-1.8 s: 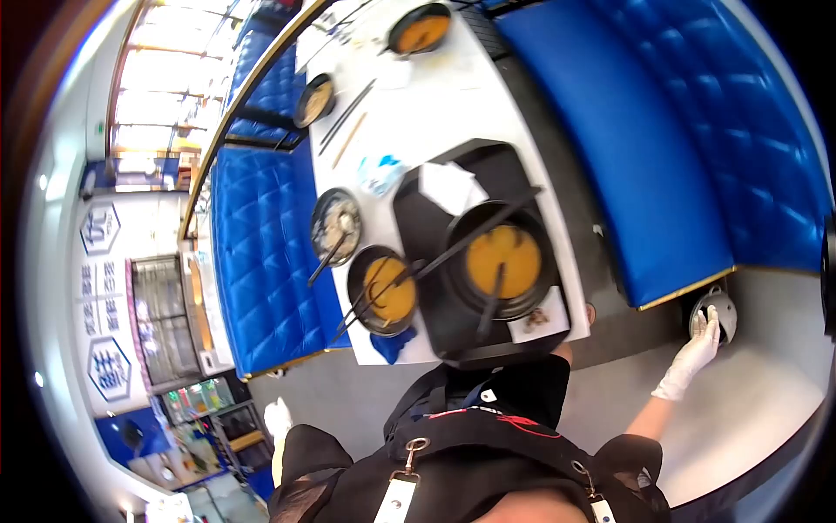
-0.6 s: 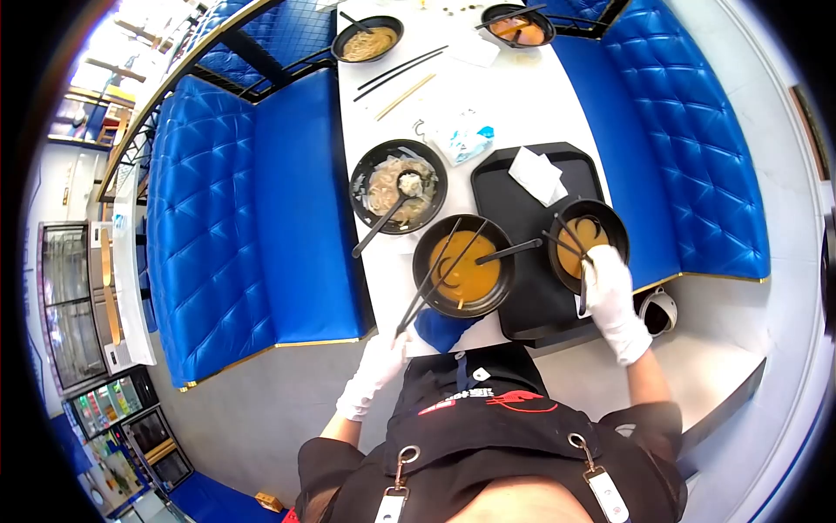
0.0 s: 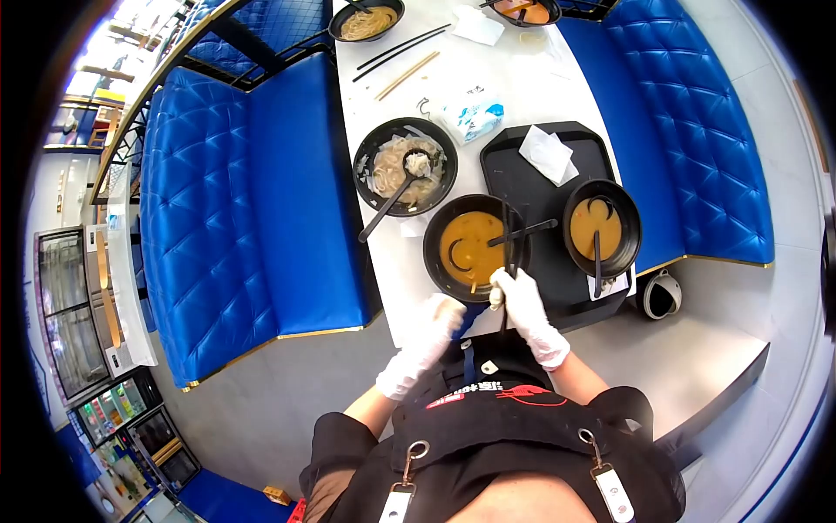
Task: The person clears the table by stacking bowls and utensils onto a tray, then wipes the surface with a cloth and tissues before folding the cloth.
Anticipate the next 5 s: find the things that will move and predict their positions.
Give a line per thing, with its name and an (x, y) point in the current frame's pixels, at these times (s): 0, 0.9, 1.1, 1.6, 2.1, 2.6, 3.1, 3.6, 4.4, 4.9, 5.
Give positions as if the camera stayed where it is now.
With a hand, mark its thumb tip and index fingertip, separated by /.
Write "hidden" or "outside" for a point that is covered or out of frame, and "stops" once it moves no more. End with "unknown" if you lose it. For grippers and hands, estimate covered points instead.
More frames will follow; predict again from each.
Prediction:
large black ribbed bowl: (475, 247) (475, 247) (475, 247) (475, 247) (475, 247) (473, 242) (559, 196) (607, 190) (633, 225) (587, 215) (568, 227)
black soup ladle: (509, 237) (497, 254) (496, 264) (570, 248) (616, 243) (632, 236) (648, 245) (671, 256) (679, 272) (684, 285) (666, 269)
black soup ladle: (597, 251) (597, 251) (597, 251) (597, 251) (597, 251) (603, 238) (612, 263) (638, 260) (623, 287) (625, 265) (608, 267)
bunch of black chopsticks: (508, 255) (514, 241) (513, 271) (564, 272) (603, 285) (598, 265) (610, 269) (616, 282) (590, 318) (595, 286) (574, 281)
left hand: (454, 307)/(455, 307) (368, 223)/(367, 222) (368, 226)/(364, 218) (398, 210)/(381, 183) (445, 228)/(436, 214) (434, 251)/(436, 247) (518, 202)/(518, 200) (571, 188)/(568, 186) (573, 208)/(607, 188) (541, 224)/(540, 210) (522, 241)/(521, 231)
right hand: (497, 273)/(493, 281) (538, 266)/(546, 261) (539, 289)/(548, 287) (585, 304)/(593, 306) (608, 285)/(604, 290) (603, 293)/(603, 290) (620, 301)/(631, 294) (629, 311)/(633, 306) (619, 322)/(631, 316) (613, 320)/(614, 313) (599, 319)/(598, 317)

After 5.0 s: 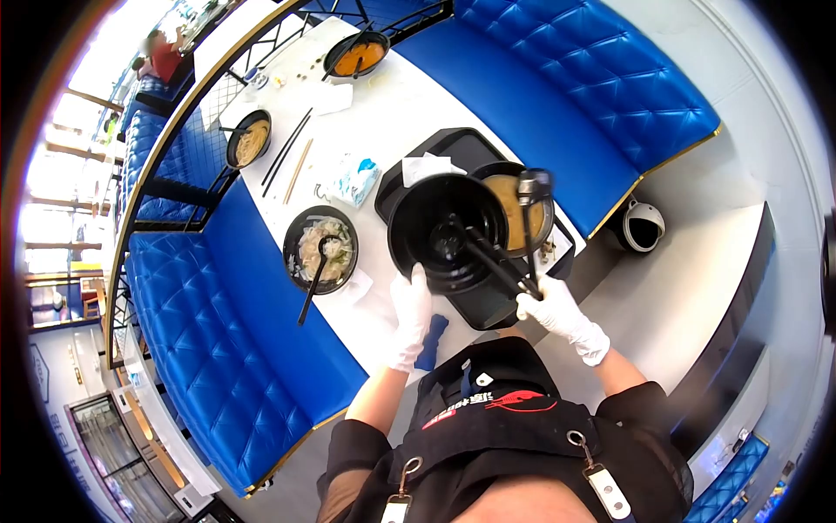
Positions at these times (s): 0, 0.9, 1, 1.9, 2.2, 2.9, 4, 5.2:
large black ribbed bowl: (448, 233) (440, 305) (447, 304) (483, 281) stops
black bowl of brown soup: (515, 209) (503, 209) (499, 206) (467, 170) (467, 170) (467, 170) (467, 170) (475, 170)
black bowl of white noodles: (320, 250) (320, 250) (320, 250) (320, 250) (320, 250) (318, 249) (341, 237) (402, 225)
black soup ladle: (528, 220) (431, 324) stops
black soup ladle: (477, 251) (439, 293) stops
black soup ladle: (316, 275) (316, 275) (316, 275) (316, 275) (316, 275) (323, 262) (312, 248) (489, 269)
bunch of black chopsticks: (507, 269) (556, 229) (555, 225) (546, 158) (411, 194) (302, 279) (337, 225) (529, 185)
left hand: (418, 265)/(418, 257) (415, 336)/(419, 331) (420, 332)/(424, 327) (350, 298)/(364, 300) (322, 307)/(303, 301) (324, 307)/(321, 294) (319, 281)/(325, 272) (372, 258)/(378, 252)
right hand: (519, 297)/(523, 294) (541, 232)/(544, 222) (540, 225)/(544, 223) (532, 171)/(534, 180) (396, 218)/(390, 220) (309, 307)/(318, 300) (347, 256)/(351, 265) (515, 185)/(516, 186)

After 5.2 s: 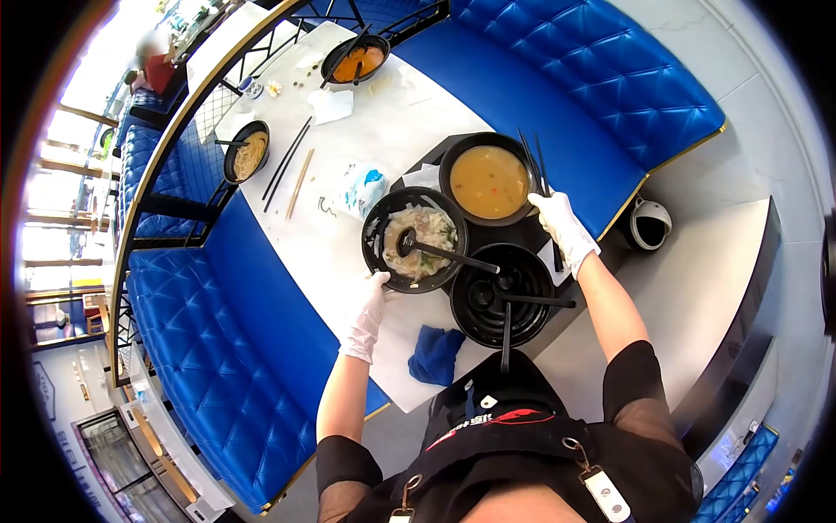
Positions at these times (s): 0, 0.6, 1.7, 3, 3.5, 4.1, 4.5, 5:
large black ribbed bowl: (502, 295) (502, 295) (634, 256) (428, 247) (432, 248) (420, 235) stops
black bowl of brown soup: (489, 179) (487, 165) (489, 167) (489, 167) (479, 158) stops
black bowl of white noodles: (414, 239) (418, 239) (488, 274) (532, 291) stops
bunch of black chopsticks: (545, 194) (548, 185) (689, 239) (503, 202) (537, 170) (547, 165) (449, 255) (415, 291)
crumpled white tissue: (342, 290) (342, 290) (342, 290) (342, 290) (342, 290) (342, 290) (353, 294) (318, 209)
left hand: (384, 275)/(390, 268) (387, 273)/(392, 263) (454, 300)/(460, 289) (392, 271)/(399, 268) (403, 273)/(410, 270) (338, 272)/(333, 266) (369, 303)/(363, 287) (336, 217)/(324, 196)
right hand: (530, 194)/(530, 194) (533, 185)/(535, 193) (671, 249)/(674, 257) (494, 218)/(500, 232) (525, 173)/(526, 187) (536, 171)/(537, 184) (444, 270)/(446, 284) (407, 319)/(408, 331)

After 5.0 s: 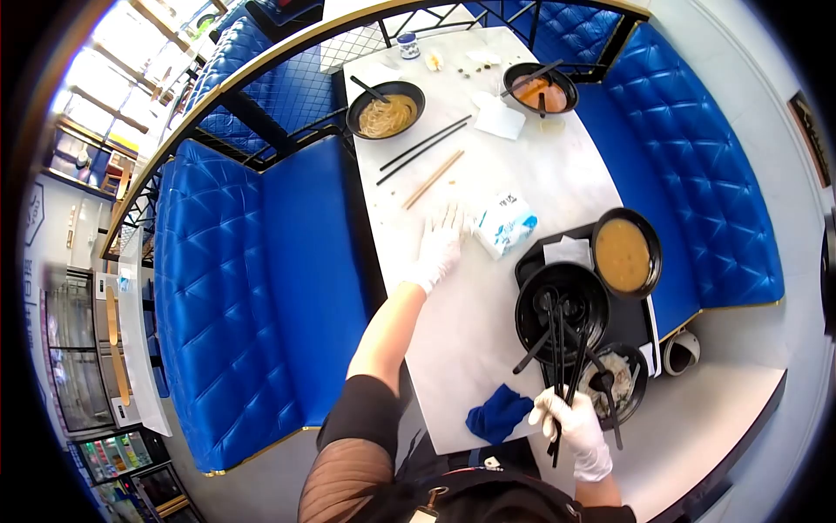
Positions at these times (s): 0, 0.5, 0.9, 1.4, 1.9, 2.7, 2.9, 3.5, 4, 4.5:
black bowl for yellow noodles: (387, 111) (387, 111) (380, 117) (424, 175) (483, 295) (608, 383) (632, 376) (643, 360) (639, 362) (642, 376)
black soup ladle: (610, 401) (610, 401) (610, 401) (608, 400) (626, 368) hidden hidden hidden hidden hidden
black soup ladle: (372, 92) (372, 92) (372, 92) (372, 92) (372, 92) (653, 378) (674, 396) (680, 392) (668, 397) (659, 399)
bunch of black chopsticks: (564, 373) (619, 389) (657, 404) (620, 417) (626, 404) (704, 306) (729, 353) (714, 406) (700, 422) (685, 442)
left hand: (461, 236)/(460, 208) (394, 143)/(389, 140) (382, 146)/(374, 146) (375, 207)/(384, 203) (420, 324)/(434, 315) (556, 383)/(563, 376) (589, 370)/(593, 365) (616, 340)/(619, 339) (614, 342)/(620, 338) (618, 356)/(636, 336)
right hand: (547, 396)/(539, 405) (603, 391)/(590, 401) (648, 398)/(636, 403) (615, 436)/(629, 428) (609, 427)/(605, 425) (676, 335)/(678, 341) (711, 366)/(702, 370) (705, 402)/(695, 398) (689, 420)/(684, 412) (670, 439)/(670, 428)

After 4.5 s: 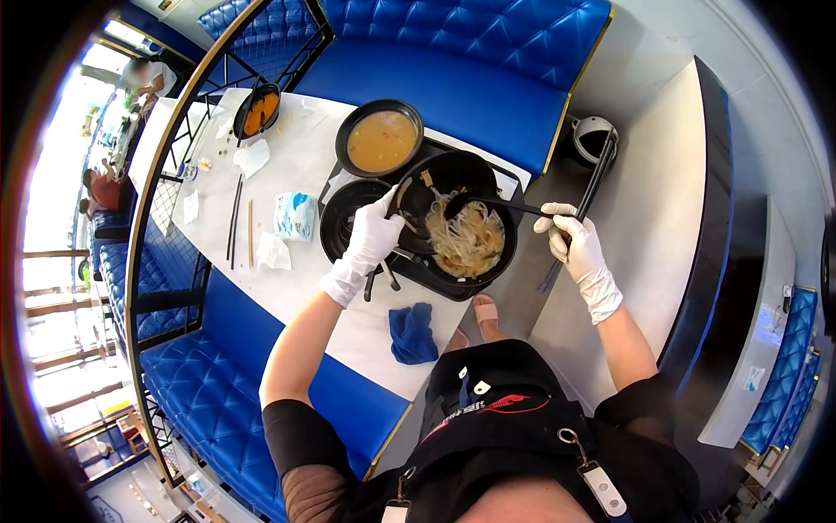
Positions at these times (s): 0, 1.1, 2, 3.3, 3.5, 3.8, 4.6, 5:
black bowl for yellow noodles: (444, 204) (431, 203) (444, 201) (278, 290) (292, 324) (319, 306) stops
black soup ladle: (489, 203) (476, 217) (485, 228) (371, 233) (361, 243) (358, 235) (297, 211) hidden
bunch of black chopsticks: (583, 207) (550, 234) (569, 246) (427, 226) (391, 259) (402, 264) (278, 99) (221, 133)
pair of black chopsticks: (246, 112) (246, 112) (246, 112) (246, 112) (246, 112) (246, 112) (243, 102) (223, 151)
left hand: (397, 215)/(402, 186) (386, 223)/(392, 197) (391, 227)/(396, 179) (280, 337)/(282, 325) (297, 364)/(298, 356) (313, 342)/(318, 334) (240, 125)/(241, 125) (202, 166)/(207, 151)
right hand: (558, 220)/(543, 212) (527, 239)/(517, 230) (544, 253)/(534, 245) (424, 234)/(407, 219) (402, 256)/(380, 242) (408, 276)/(386, 235) (277, 106)/(280, 98) (219, 147)/(233, 147)

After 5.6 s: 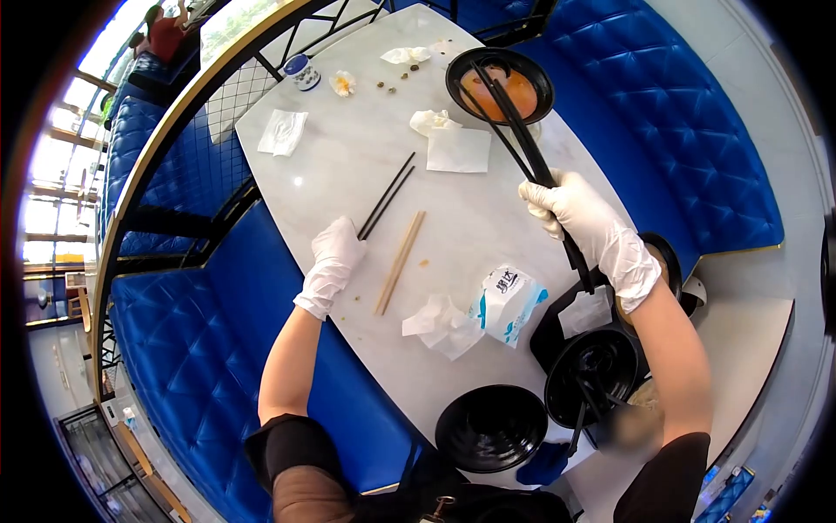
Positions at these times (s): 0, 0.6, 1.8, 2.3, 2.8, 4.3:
black bowl of orange soup: (499, 86) (499, 86) (565, 193) (633, 364) (642, 334) (641, 266)
black soup ladle: (503, 102) (503, 102) (503, 102) (554, 300) (584, 289) (603, 208)
bunch of black chopsticks: (536, 167) (563, 185) (648, 312) (601, 449) (625, 444) (711, 346)
pair of black chopsticks: (385, 199) (540, 242) hidden hidden hidden hidden
left hand: (361, 244)/(348, 230) (517, 192)/(513, 197) (525, 225)/(528, 222) (602, 408)/(597, 404) (615, 369)/(613, 369) (637, 274)/(628, 273)
right hand: (515, 190)/(526, 199) (540, 174)/(534, 199) (637, 362)/(653, 313) (588, 459)/(624, 429) (630, 442)/(651, 429) (708, 339)/(699, 334)

